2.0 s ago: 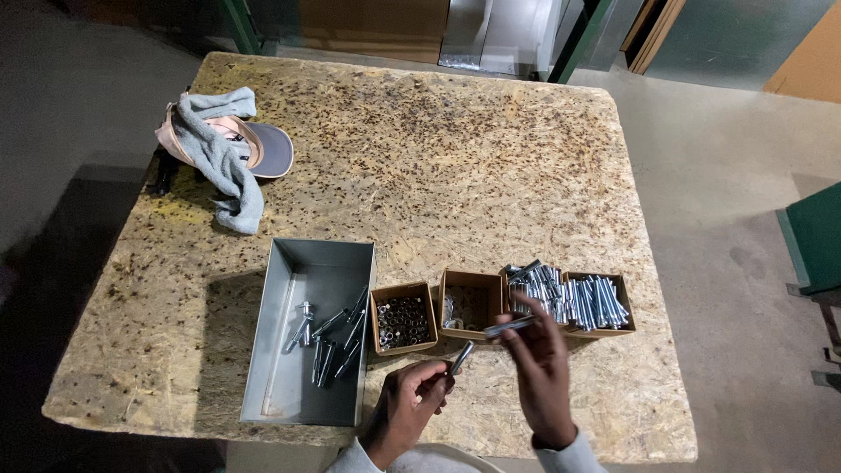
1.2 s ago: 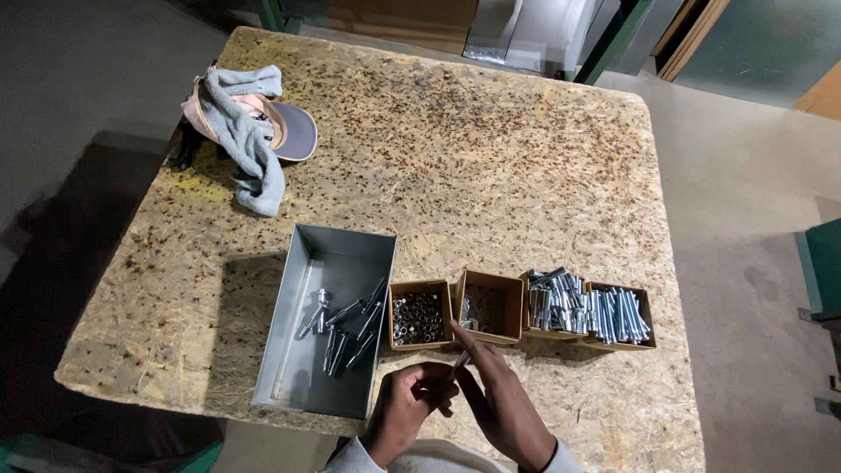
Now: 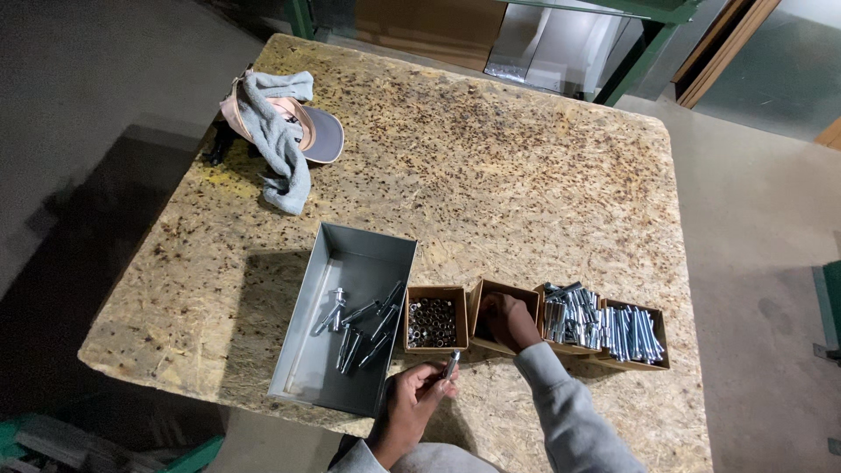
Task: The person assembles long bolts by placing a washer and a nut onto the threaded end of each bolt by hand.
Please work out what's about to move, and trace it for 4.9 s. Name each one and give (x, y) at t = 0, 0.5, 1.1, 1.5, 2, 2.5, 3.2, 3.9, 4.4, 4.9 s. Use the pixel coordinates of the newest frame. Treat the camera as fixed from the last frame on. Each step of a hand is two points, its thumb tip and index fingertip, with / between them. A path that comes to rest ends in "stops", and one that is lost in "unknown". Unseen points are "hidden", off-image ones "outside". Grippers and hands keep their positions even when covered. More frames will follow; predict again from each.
long steel bolt: (449, 368) (451, 364) (451, 368) (436, 380) (416, 378) (414, 373) (439, 370) (444, 374) stops
metal anchor sleeve: (449, 368) (451, 364) (451, 368) (436, 380) (416, 378) (414, 373) (439, 370) (444, 374) stops
flat steel washer: hidden hidden (462, 353) (446, 367) (430, 367) (428, 361) (453, 359) (459, 365) (462, 368) (465, 371)
small hex nut: hidden hidden hidden hidden hidden hidden (457, 357) (463, 365) (465, 369) (468, 372)
left hand: (450, 380)/(457, 370) (454, 378)/(458, 372) (445, 386)/(451, 369) (434, 392)/(442, 372) (417, 387)/(422, 371) (416, 382)/(421, 366) (433, 384)/(433, 371) (438, 383)/(450, 367) stops
right hand: (490, 316)/(480, 309) (488, 320)/(488, 313) (472, 354)/(467, 347) (457, 375)/(450, 362) (432, 322)/(427, 319) (430, 328)/(415, 311) (459, 358)/(455, 354) (463, 374)/(457, 364) (463, 377)/(466, 367) (463, 388)/(460, 367)

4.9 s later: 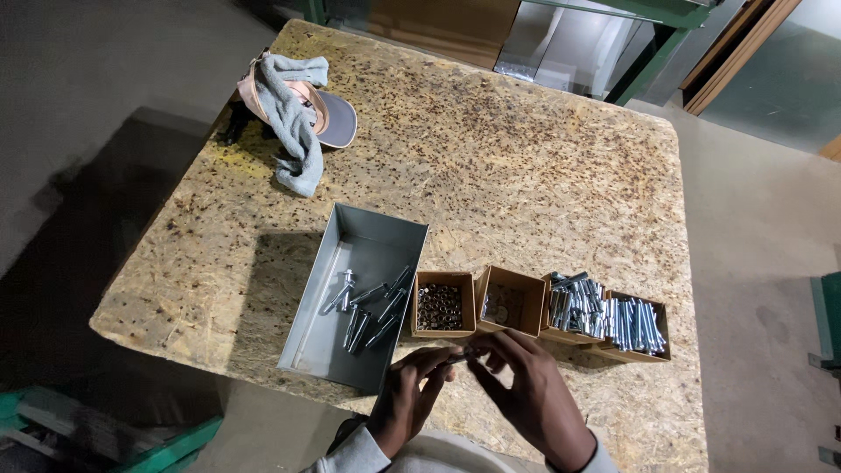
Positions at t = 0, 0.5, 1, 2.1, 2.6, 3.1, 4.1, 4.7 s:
long steel bolt: (453, 359) (454, 359) (454, 357) (458, 364) (456, 367) (446, 376) (426, 351) hidden
metal anchor sleeve: (453, 359) (454, 359) (454, 357) (458, 364) (456, 367) (446, 376) (426, 351) hidden
flat steel washer: (469, 353) (471, 351) (471, 356) (475, 360) (474, 367) (463, 371) hidden hidden
small hex nut: (473, 352) (474, 350) (473, 355) (479, 359) (478, 365) (467, 370) hidden hidden
left hand: (448, 365)/(459, 349) (448, 367)/(458, 351) (446, 365)/(459, 349) (448, 372)/(457, 356) (447, 376)/(455, 360) (435, 385)/(443, 368) (400, 363)/(422, 353) (380, 317)/(385, 303)
right hand: (467, 367)/(465, 347) (474, 364)/(493, 364) (476, 369)/(475, 357) (478, 356)/(482, 357) (479, 365)/(484, 360) (473, 362)/(481, 384) (478, 368)/(483, 386) (622, 336)/(635, 336)

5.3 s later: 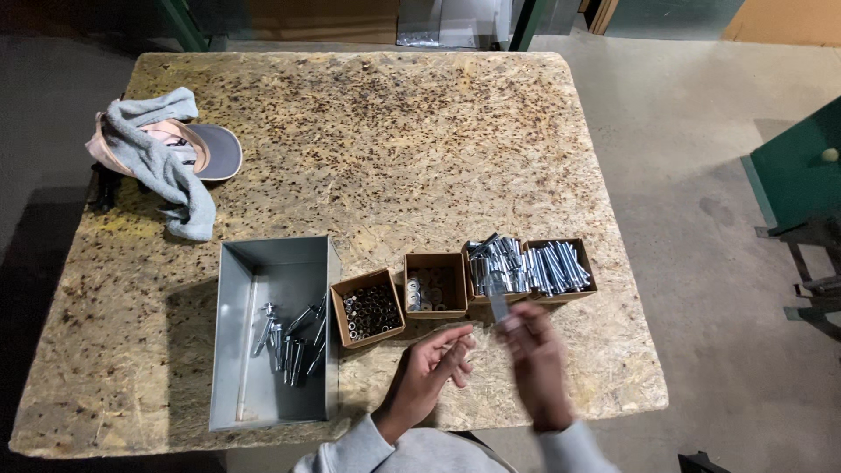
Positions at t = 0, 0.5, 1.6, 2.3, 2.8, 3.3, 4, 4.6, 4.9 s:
long steel bolt: (498, 304) (438, 334) (415, 354) (392, 343) (396, 347) (374, 361) (359, 363) (367, 358) (379, 358)
metal anchor sleeve: hidden (514, 281) (418, 351) (392, 343) (396, 347) (374, 361) (359, 363) (367, 358) (379, 358)
flat steel washer: hidden hidden hidden hidden (393, 331) (382, 345) (365, 349) (377, 343) (390, 344)
left hand: (464, 349)/(473, 327) (439, 354)/(445, 359) (407, 366)/(417, 350) (382, 368)/(403, 355) (386, 363)/(402, 351) (367, 375)/(384, 357) (351, 379)/(374, 362) (360, 378)/(375, 360) (370, 378)/(385, 362)
right hand: (510, 325)/(512, 313) (500, 286)/(515, 275) (428, 355)/(413, 338) (433, 274)/(424, 277) (397, 322)/(393, 322) (382, 319)/(370, 327) (379, 300)/(382, 309) (377, 335)/(369, 327) (371, 345)/(365, 342)

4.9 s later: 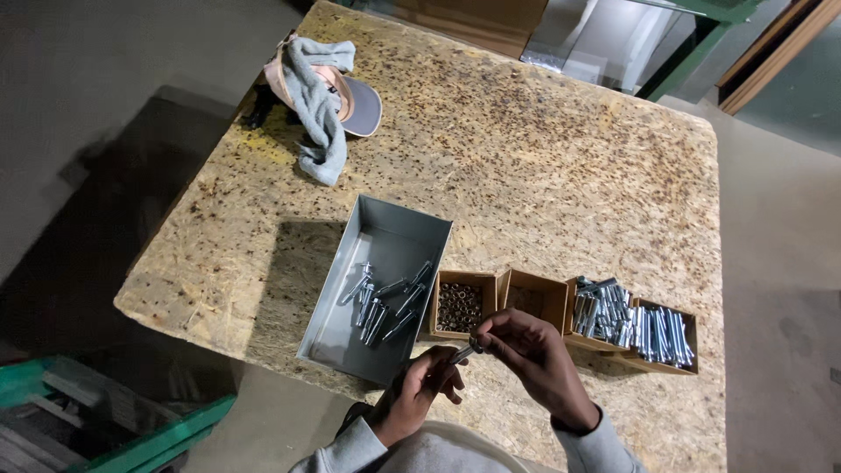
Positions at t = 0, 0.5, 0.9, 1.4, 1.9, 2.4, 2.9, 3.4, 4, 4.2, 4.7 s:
long steel bolt: (461, 353) (472, 366) (470, 371) (470, 376) (471, 366) (478, 370) (476, 370) (459, 369) (447, 362) (445, 365) (417, 339)
metal anchor sleeve: (461, 353) (472, 366) (471, 372) (470, 377) (472, 367) (478, 370) (476, 370) (459, 369) (447, 362) (446, 365) hidden
flat steel washer: (476, 344) (485, 357) (484, 364) (485, 369) (489, 360) (494, 368) (493, 365) (477, 364) (467, 355) (464, 360) hidden
small hex nut: (481, 342) (490, 354) (489, 362) (490, 367) (493, 359) (500, 366) (497, 364) (480, 363) (471, 354) hidden hidden
left hand: (449, 368)/(464, 359) (460, 376)/(476, 383) (458, 380)/(474, 387) (449, 386)/(473, 396) (457, 376)/(471, 381) (458, 374)/(472, 380) (453, 380)/(466, 367) (439, 378)/(452, 376) (427, 372)/(438, 377) (427, 373)/(437, 382) (401, 340)/(411, 330)
right hand: (482, 341)/(476, 335) (493, 355)/(485, 348) (490, 376)/(481, 357) (492, 373)/(479, 371) (505, 349)/(500, 325) (504, 365)/(497, 367) (489, 375)/(488, 362) (477, 359)/(474, 365) (467, 347)/(479, 372) (473, 364)/(474, 350) (488, 350)/(496, 364)

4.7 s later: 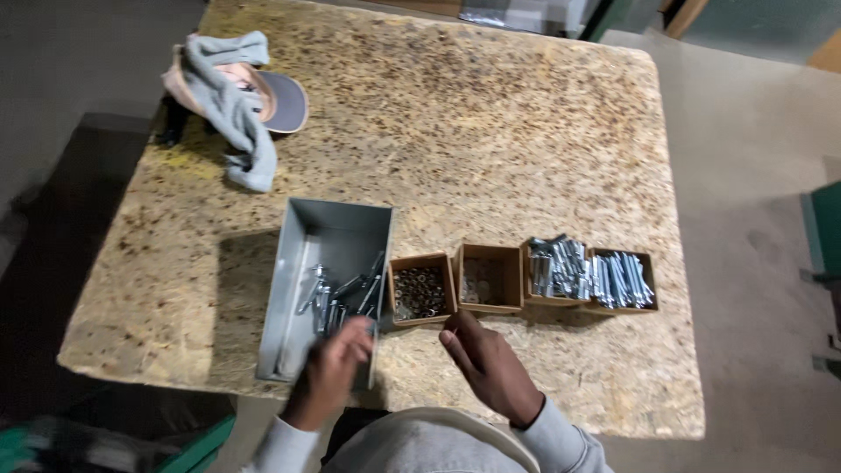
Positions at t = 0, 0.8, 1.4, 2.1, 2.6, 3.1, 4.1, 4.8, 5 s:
long steel bolt: (378, 334) (331, 304) stops
long steel bolt: hidden hidden (635, 297) (631, 311) (610, 329) (553, 328) (515, 325) (545, 357) (535, 345)
metal anchor sleeve: hidden hidden hidden hidden (591, 259) (535, 285) (515, 325) (545, 357) (535, 345)
left hand: (360, 339)/(371, 326) (372, 315)/(378, 305) (446, 341)/(456, 335) (589, 295)/(588, 255) (603, 267)/(599, 253) (537, 279)/(525, 264) (485, 278)/(494, 278) (475, 263)/(479, 272) (500, 274)/(497, 279)
right hand: (444, 333)/(456, 345) (632, 296)/(629, 285) (618, 297)/(629, 290) (627, 325)/(627, 316) (605, 349)/(605, 341) (559, 351)/(558, 337) (507, 346)/(498, 331) (540, 374)/(529, 353) (529, 366)/(520, 343)

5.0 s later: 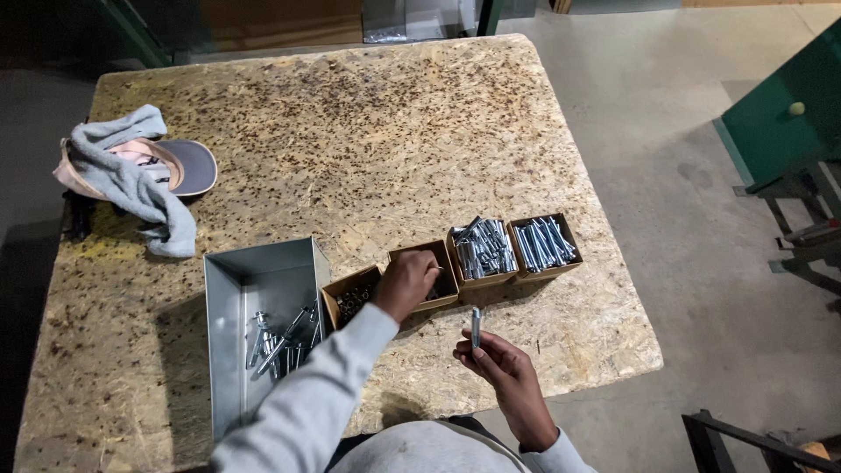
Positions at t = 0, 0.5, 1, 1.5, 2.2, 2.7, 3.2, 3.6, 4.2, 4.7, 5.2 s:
long steel bolt: (476, 328) (439, 330) (431, 331) (433, 334) (436, 338) (425, 340) (414, 338) (414, 340) (406, 343) (400, 350) (393, 350)
metal anchor sleeve: (476, 328) (439, 330) (431, 331) (433, 335) (436, 339) (425, 342) (415, 340) (414, 340) (406, 343) (400, 350) (393, 350)
flat steel washer: (436, 269) (432, 311) (428, 318) (430, 323) (433, 325) (420, 329) (408, 329) (401, 336) (392, 336) hidden hidden
small hex nut: hidden hidden hidden hidden hidden (406, 323) (398, 327) (391, 336) (378, 340) (376, 350) hidden
left hand: (437, 272)/(435, 277) (424, 324)/(431, 304) (366, 301)/(374, 292) (365, 299)/(373, 304) (362, 298)/(372, 300) (405, 329)/(407, 315) (395, 331)/(398, 321) (391, 340)/(392, 334) (385, 353)/(390, 328) (371, 362)/(379, 354) (368, 370)/(371, 358)
right hand: (474, 350)/(463, 331) (441, 348)/(428, 334) (433, 347)/(419, 339) (436, 349)/(422, 338) (439, 355)/(426, 341) (429, 357)/(414, 342) (420, 358)/(407, 340) (430, 352)/(414, 327) (417, 360)/(404, 340) (409, 362)/(397, 343) (401, 362)/(392, 345)

